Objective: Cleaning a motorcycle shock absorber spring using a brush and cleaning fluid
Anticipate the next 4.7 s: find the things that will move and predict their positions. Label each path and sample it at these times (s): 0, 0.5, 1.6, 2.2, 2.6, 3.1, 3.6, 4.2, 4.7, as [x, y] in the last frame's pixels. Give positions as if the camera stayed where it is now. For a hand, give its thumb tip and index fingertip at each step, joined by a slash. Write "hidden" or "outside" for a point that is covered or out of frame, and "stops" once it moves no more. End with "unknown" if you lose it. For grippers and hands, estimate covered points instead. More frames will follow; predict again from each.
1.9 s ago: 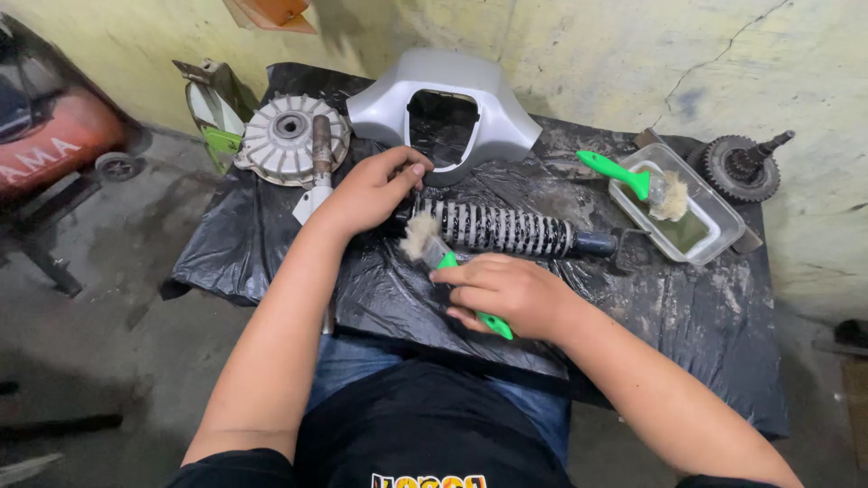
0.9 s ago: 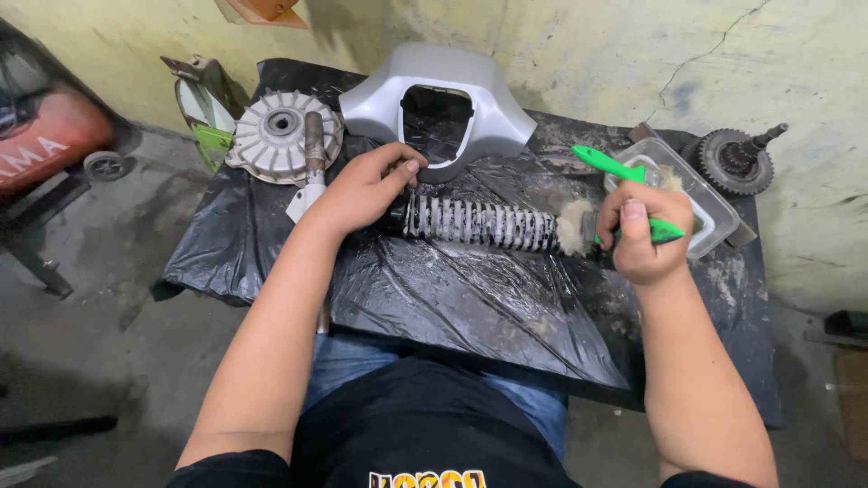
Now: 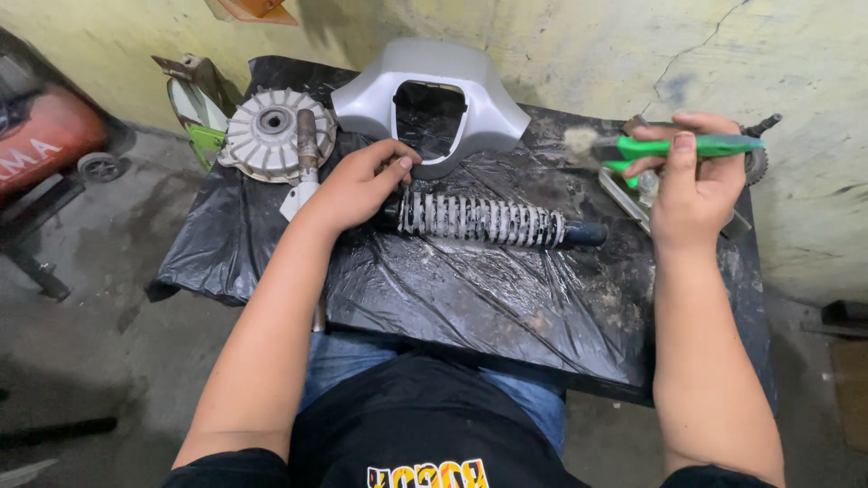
green-handled paintbrush: [658, 146] [532, 208] [616, 202] [604, 201] [624, 196] [614, 167] [601, 182] [623, 163] [629, 172]
right hand: [686, 135]/[683, 121] [553, 187]/[537, 175] [626, 152]/[605, 160] [611, 150]/[598, 157] [631, 146]/[620, 151] [633, 142]/[623, 147] [611, 147]/[605, 158] [644, 133]/[633, 148] [638, 136]/[638, 143]

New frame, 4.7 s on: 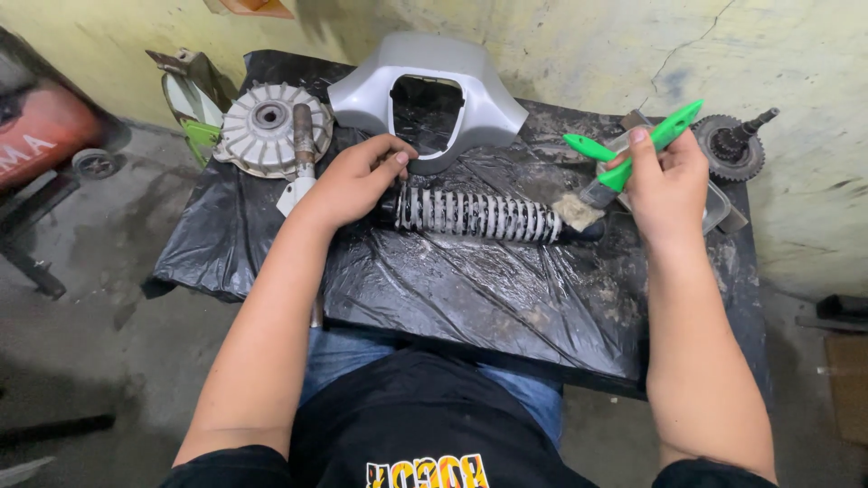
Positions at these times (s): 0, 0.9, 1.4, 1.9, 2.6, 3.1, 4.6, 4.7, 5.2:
green-handled paintbrush: [627, 167] [601, 180] [594, 186] [696, 156] [745, 170] [724, 175] [706, 176] [706, 176] [712, 174]
right hand: [636, 130]/[636, 137] [599, 162]/[606, 164] [585, 175]/[592, 171] [714, 126]/[709, 132] [783, 122]/[751, 130] [761, 120]/[735, 139] [730, 125]/[720, 152] [731, 124]/[721, 148] [754, 115]/[734, 138]

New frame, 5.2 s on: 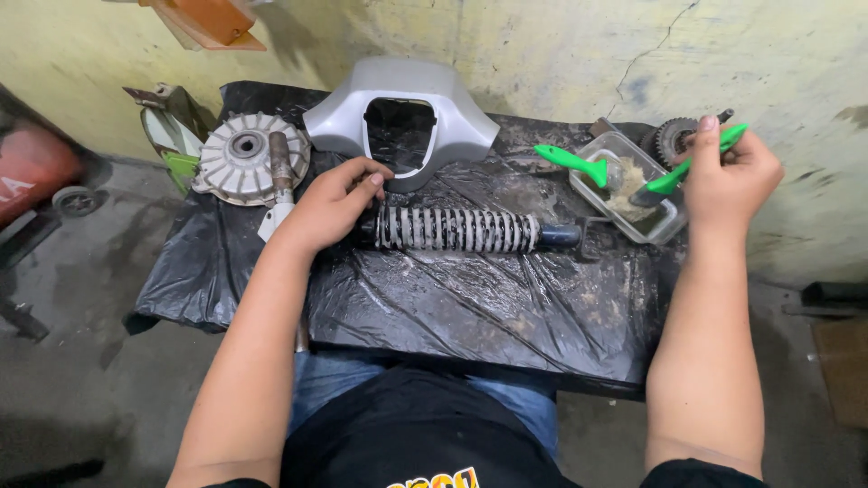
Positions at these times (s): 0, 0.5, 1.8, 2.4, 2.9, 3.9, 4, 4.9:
green-handled paintbrush: [677, 175] [735, 138] [773, 80] [741, 105] [696, 141] [676, 145] [671, 141] [749, 133]
right hand: [709, 118]/[693, 140] [817, 135]/[770, 141] [798, 124]/[801, 113] [792, 123]/[800, 110] [736, 115]/[740, 117] [664, 134]/[668, 138] [658, 136]/[659, 140] [799, 121]/[750, 150]

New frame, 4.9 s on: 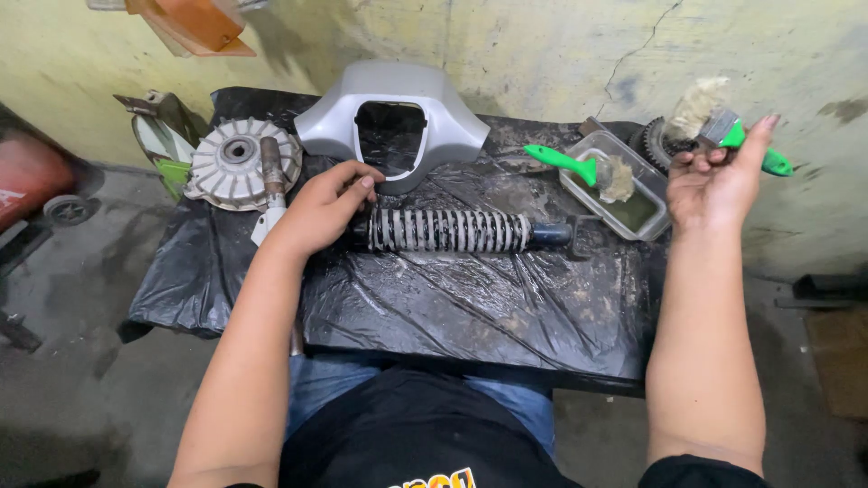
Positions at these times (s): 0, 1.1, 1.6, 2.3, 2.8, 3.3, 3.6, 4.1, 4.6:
green-handled paintbrush: [731, 131] [528, 204] [529, 202] [531, 208] [542, 212] [535, 223] [549, 218] [515, 229] [482, 248]
right hand: [778, 119]/[732, 147] [512, 204]/[505, 198] [514, 200]/[510, 194] [519, 200]/[515, 204] [531, 195]/[529, 206] [522, 209]/[528, 222] [539, 192]/[544, 217] [499, 215]/[506, 225] [468, 246]/[466, 245]

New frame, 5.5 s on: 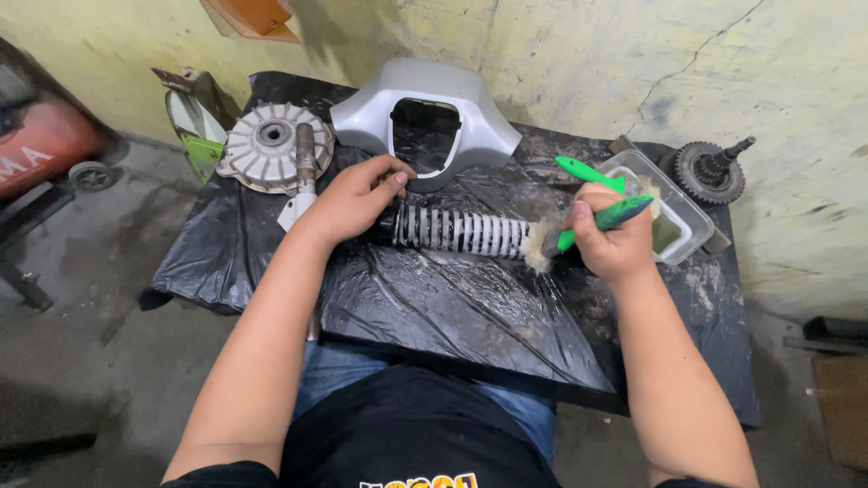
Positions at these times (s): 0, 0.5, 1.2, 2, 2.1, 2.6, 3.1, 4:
green-handled paintbrush: [586, 228] [578, 233] [586, 220] [563, 228] [587, 222] [547, 232] [473, 259] [446, 264]
right hand: [575, 203]/[570, 232] [567, 209]/[588, 238] [585, 188]/[604, 229] [546, 206]/[551, 226] [586, 191]/[592, 221] [533, 217]/[539, 227] [454, 271]/[456, 253] [430, 256]/[432, 255]

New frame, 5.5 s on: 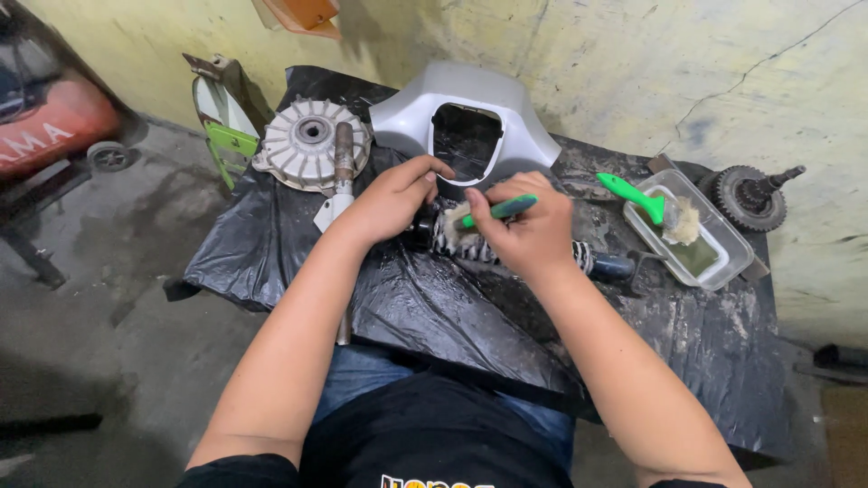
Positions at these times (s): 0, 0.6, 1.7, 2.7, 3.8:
green-handled paintbrush: [484, 216] [482, 215] [489, 236] [540, 202] [538, 208]
right hand: [469, 192]/[488, 215] [466, 193]/[471, 207] [469, 222]/[472, 235] [528, 176]/[553, 213] [522, 186]/[538, 215]

